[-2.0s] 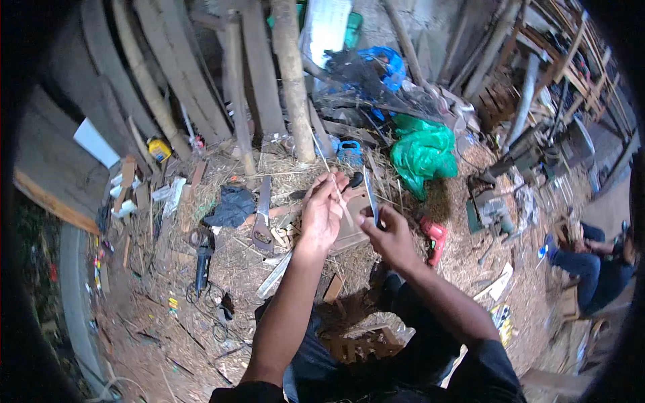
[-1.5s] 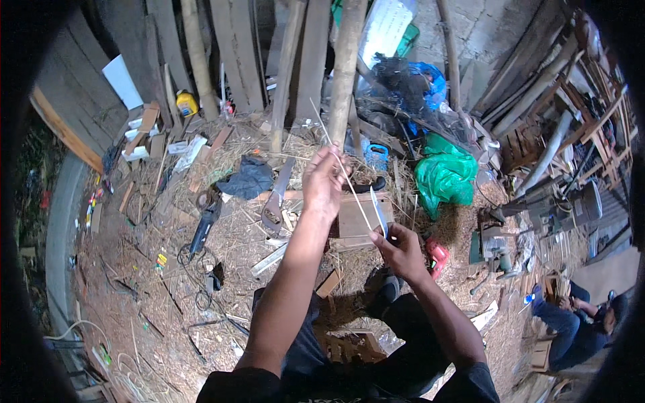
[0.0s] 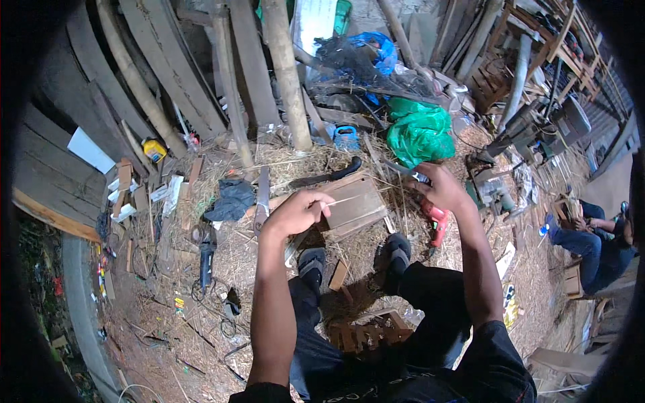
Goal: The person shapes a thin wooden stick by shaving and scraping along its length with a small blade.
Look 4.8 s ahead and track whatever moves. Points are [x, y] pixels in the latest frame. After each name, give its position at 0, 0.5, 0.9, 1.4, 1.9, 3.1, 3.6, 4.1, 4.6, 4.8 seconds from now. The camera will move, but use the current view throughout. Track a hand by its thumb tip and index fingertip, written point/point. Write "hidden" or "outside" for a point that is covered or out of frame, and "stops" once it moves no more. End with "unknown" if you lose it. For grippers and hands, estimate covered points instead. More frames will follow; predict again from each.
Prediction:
thin wooden stick: [331, 204] [362, 122] [362, 118] [399, 157] [412, 206] [432, 234] [431, 233] [421, 249] [414, 257] [410, 264]
small knife: [413, 174] [366, 173] [358, 174] [388, 202] [401, 251] [416, 270] stops
left hand: [319, 206]/[331, 199] [346, 184]/[352, 164] [351, 183]/[357, 160] [383, 206]/[388, 189] [397, 251]/[398, 233] [408, 271]/[406, 254] [404, 277]/[398, 256] [391, 299]/[386, 276] [380, 315]/[384, 297] [372, 323]/[379, 306]
right hand: [414, 185]/[414, 175] [382, 192]/[370, 167] [382, 200]/[360, 173] [407, 226]/[393, 199] [425, 281]/[408, 249] [438, 293]/[421, 270] stops

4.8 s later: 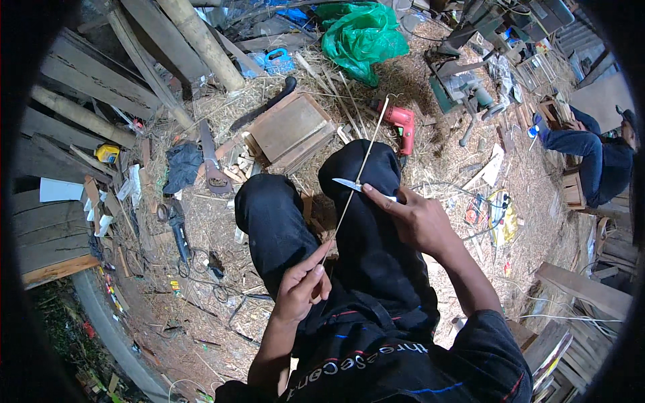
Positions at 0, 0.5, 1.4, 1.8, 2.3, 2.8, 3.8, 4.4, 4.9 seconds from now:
thin wooden stick: [356, 184] [351, 213] [346, 161] [386, 163] [380, 173] [374, 187] [338, 260] [356, 183] [327, 195]
small knife: [362, 188] [371, 184] [407, 140] [369, 216] [367, 204] [367, 203] [377, 194] [383, 130] [348, 114]
left hand: [320, 267]/[328, 243] [312, 295]/[321, 272] [326, 251]/[336, 226] [359, 233]/[371, 232] [349, 246]/[360, 243] [338, 264]/[347, 261] [292, 337]/[301, 338] [327, 270]/[337, 263] [320, 224]/[334, 207]
right hand: [399, 217]/[367, 188] [406, 214]/[377, 186] [418, 180]/[412, 147] [404, 237]/[376, 216] [399, 229]/[372, 205] [400, 232]/[372, 205] [398, 224]/[382, 197] [369, 145]/[365, 144] [340, 132]/[339, 145]

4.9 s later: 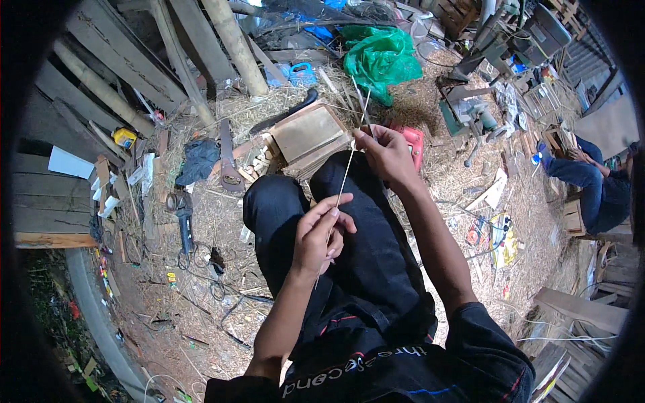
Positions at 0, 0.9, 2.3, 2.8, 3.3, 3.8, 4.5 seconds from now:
thin wooden stick: [342, 186] [339, 199] [345, 231] [317, 236] [357, 232] [356, 229] [350, 238]
small knife: [367, 118] [346, 176] [374, 172] [394, 162] [380, 180] [375, 189] [375, 181]
left hand: [334, 211]/[348, 198] [333, 209]/[339, 187] [326, 273]/[331, 245] [301, 269]/[311, 244] [353, 234]/[364, 212] [358, 215]/[367, 194] [345, 240]/[355, 217]
right hand: [358, 132]/[356, 145] [374, 200]/[352, 173] [401, 203]/[378, 171] [410, 185]/[405, 157] [405, 210]/[384, 178] [404, 217]/[379, 184] [397, 210]/[380, 176]

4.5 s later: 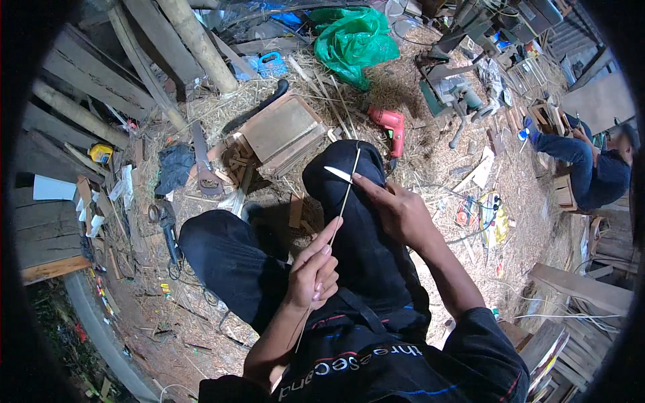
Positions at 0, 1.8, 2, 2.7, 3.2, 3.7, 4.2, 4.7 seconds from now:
thin wooden stick: [331, 244] [328, 238] [324, 246] [329, 226] [325, 238] [325, 251] [323, 247] [337, 227]
small knife: [353, 179] [355, 173] [360, 170] [345, 188] [347, 178] [354, 174] [388, 152] [347, 191]
left hand: [325, 247]/[335, 220] [318, 244]/[337, 217] [309, 260]/[329, 233] [327, 225]/[339, 201] [323, 244]/[330, 218] [317, 266]/[326, 240] [318, 253]/[329, 226] [330, 232]/[345, 207]
right hand: [380, 208]/[358, 175] [380, 206]/[361, 172] [380, 197]/[366, 166] [378, 214]/[351, 185] [376, 208]/[355, 176] [378, 202]/[362, 171] [392, 181]/[389, 149] [378, 219]/[353, 186]

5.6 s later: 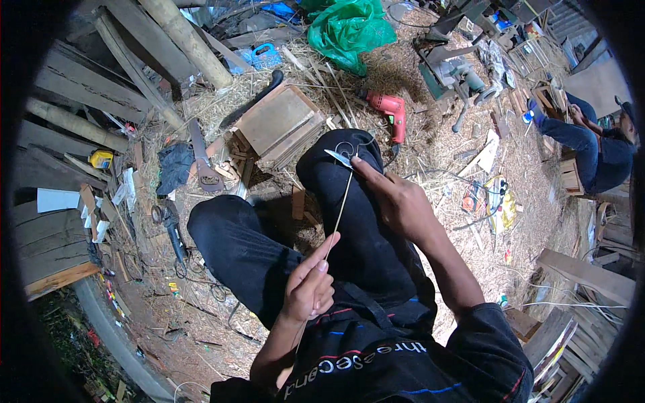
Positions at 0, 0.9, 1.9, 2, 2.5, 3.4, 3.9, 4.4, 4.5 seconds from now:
thin wooden stick: [330, 247] [336, 222] [319, 244] [324, 232] [328, 240] [332, 232] [321, 259] [330, 243] [332, 233]
small knife: [352, 165] [343, 182] [388, 153] [354, 181] [362, 155] [349, 178] [351, 172] [356, 173] [352, 186]
left hand: [322, 262]/[332, 237] [333, 221]/[341, 194] [314, 254]/[323, 227] [320, 237]/[331, 209] [321, 243]/[336, 217] [322, 241]/[339, 212] [312, 271]/[327, 242] [321, 251]/[337, 222] [324, 239]/[340, 212]
right hand: [378, 196]/[358, 160] [376, 208]/[349, 178] [400, 186]/[386, 153] [389, 205]/[365, 173] [390, 190]/[367, 153] [382, 206]/[355, 174] [381, 202]/[357, 169] [385, 200]/[372, 166] [383, 207]/[363, 175]

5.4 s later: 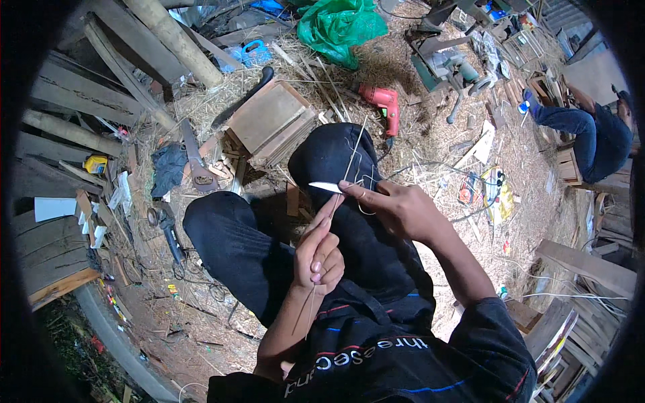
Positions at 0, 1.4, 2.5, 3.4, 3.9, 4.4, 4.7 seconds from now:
thin wooden stick: [331, 220] [327, 233] [323, 233] [329, 217] [336, 213] [330, 217] [327, 223]
small knife: [340, 189] [344, 173] [407, 149] [342, 185] [340, 196] [339, 194] [342, 182]
left hand: [321, 223]/[336, 196] [316, 246]/[331, 215] [312, 247]/[324, 217] [328, 218]/[336, 194] [333, 217]/[336, 195] [323, 215]/[335, 190] [323, 227]/[333, 200]
right hand: [378, 212]/[345, 185] [376, 199]/[350, 168] [402, 155]/[407, 128] [381, 208]/[347, 180] [381, 221]/[344, 196] [378, 215]/[344, 193] [378, 207]/[346, 179]

